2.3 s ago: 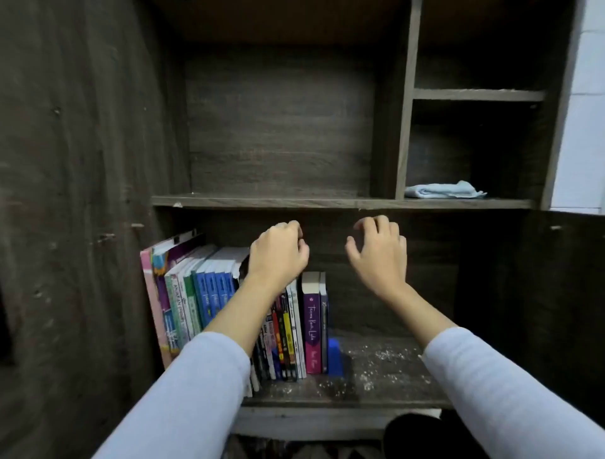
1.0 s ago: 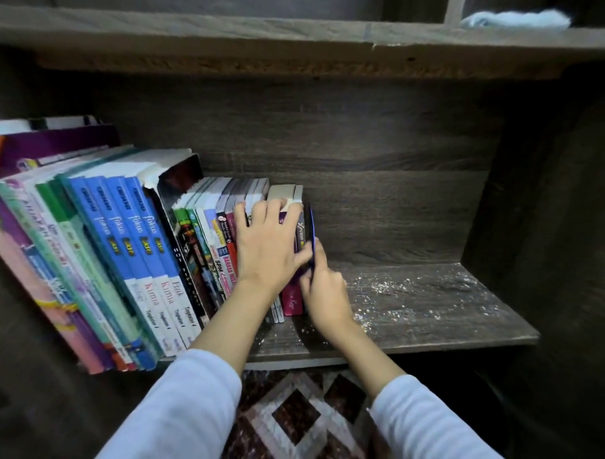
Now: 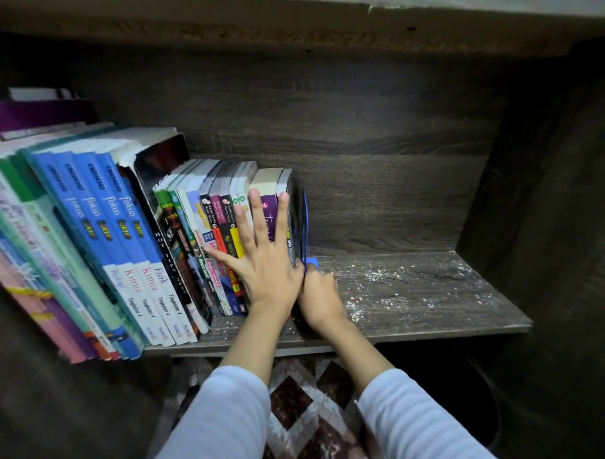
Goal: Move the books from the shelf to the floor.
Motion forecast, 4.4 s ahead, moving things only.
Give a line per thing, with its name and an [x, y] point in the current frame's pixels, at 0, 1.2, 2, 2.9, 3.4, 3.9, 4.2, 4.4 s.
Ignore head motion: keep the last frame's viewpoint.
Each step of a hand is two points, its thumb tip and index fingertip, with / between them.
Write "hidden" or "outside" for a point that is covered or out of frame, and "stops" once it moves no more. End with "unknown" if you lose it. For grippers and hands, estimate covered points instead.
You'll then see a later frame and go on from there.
blue metal bookend: [307, 248] [368, 262] [540, 297] outside outside outside outside outside
left hand: [304, 261]/[273, 193] [311, 257]/[265, 192] [359, 291]/[346, 281] outside unknown
right hand: [303, 273]/[302, 271] [382, 273]/[375, 260] [466, 288]/[453, 271] outside outside outside outside outside

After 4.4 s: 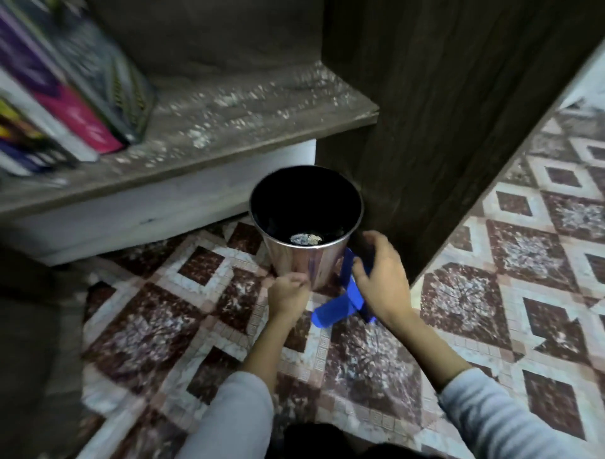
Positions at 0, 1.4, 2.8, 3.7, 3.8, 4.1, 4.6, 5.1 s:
book bundle with gray Ekonomi Asas cover: [85, 90] [83, 83] [72, 46] outside outside hidden outside [77, 364]
left hand: [306, 283]/[309, 279] outside [94, 41]/outside unknown
right hand: [357, 258]/[364, 231] outside outside outside outside unknown

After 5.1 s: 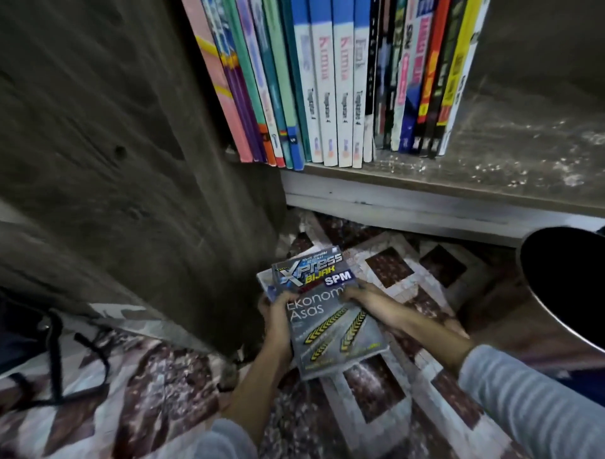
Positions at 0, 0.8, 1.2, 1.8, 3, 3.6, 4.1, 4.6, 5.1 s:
book bundle with gray Ekonomi Asas cover: [323, 310] [314, 282] [317, 283] [322, 284] stops
book bundle with yellow Lawak Kampus cover: [456, 71] [456, 71] [456, 71] [456, 71] [456, 71] [456, 71] outside outside outside
left hand: [308, 292]/[290, 296] [302, 276]/[295, 270] [305, 282]/[296, 259] [343, 268]/[342, 256] outside outside [544, 1]/outside [493, 32]/outside [530, 8]/outside
right hand: [331, 296]/[331, 298] [325, 275]/[324, 273] [327, 280]/[340, 268] [381, 288]/[387, 277] [529, 5]/outside outside outside outside outside

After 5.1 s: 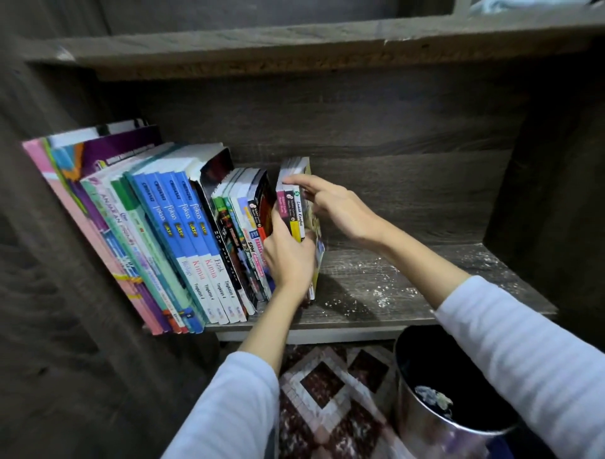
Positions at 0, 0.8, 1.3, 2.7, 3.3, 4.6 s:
book bundle with yellow Lawak Kampus cover: [298, 222] [266, 352] [244, 455] [309, 432] [299, 432] [299, 432]
left hand: [308, 228]/[277, 199] [238, 367]/[221, 327] [211, 439]/[197, 415] [302, 407]/[279, 386] [301, 386]/[301, 367] [226, 219]/[219, 171]
right hand: [314, 209]/[277, 184] [313, 343]/[300, 300] [268, 450]/[268, 439] [328, 424]/[333, 400] [327, 371]/[322, 368] [239, 213]/[229, 177]

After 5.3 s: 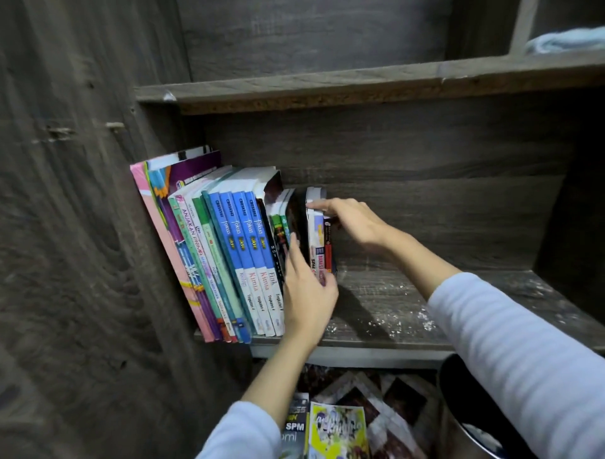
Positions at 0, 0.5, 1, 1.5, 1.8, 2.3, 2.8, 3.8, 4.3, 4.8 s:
book bundle with red and black Cerita Hantu cover: [320, 241] [323, 233] [328, 225] [282, 356] [260, 451] outside [274, 445] [285, 441] stops
left hand: [326, 266]/[292, 227] [331, 252]/[308, 243] [335, 226]/[320, 240] [276, 378]/[257, 356] [241, 456]/[235, 424] [273, 431]/[255, 413] [257, 428]/[255, 413] [275, 380]/[278, 376] [275, 285]/[269, 257] [273, 239]/[255, 184]
right hand: [326, 203]/[304, 205] [334, 204]/[305, 206] [342, 212]/[339, 152] [336, 357]/[328, 333] [308, 458]/[309, 449] outside [298, 449]/[289, 434] [310, 377]/[304, 376] [309, 283]/[305, 257] [280, 227]/[276, 203]

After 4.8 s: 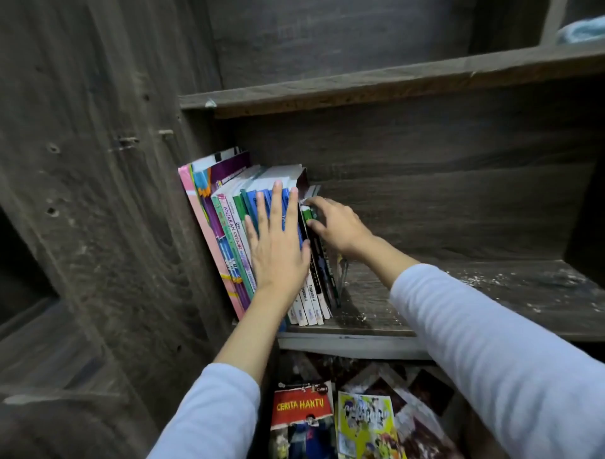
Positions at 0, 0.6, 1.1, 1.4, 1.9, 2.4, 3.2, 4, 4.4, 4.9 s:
comic bundle with green spines and Newsflash cover: [323, 256] [342, 228] [348, 225] [363, 200] [359, 309] [364, 417] [376, 440] [377, 446] stops
left hand: [305, 233]/[289, 182] [351, 259]/[312, 232] [342, 243]/[332, 237] [356, 216]/[350, 223] [341, 336]/[333, 319] [349, 441]/[349, 416] [355, 413]/[354, 413] [366, 398]/[369, 386] [358, 351]/[360, 344] [281, 234]/[271, 201]
right hand: [310, 222]/[305, 199] [351, 210]/[329, 206] [361, 215]/[337, 198] [363, 216]/[394, 162] [380, 302]/[375, 267] [391, 417]/[389, 377] [396, 438]/[397, 439] [393, 399]/[390, 398] [383, 353]/[382, 353] [310, 245]/[314, 211]

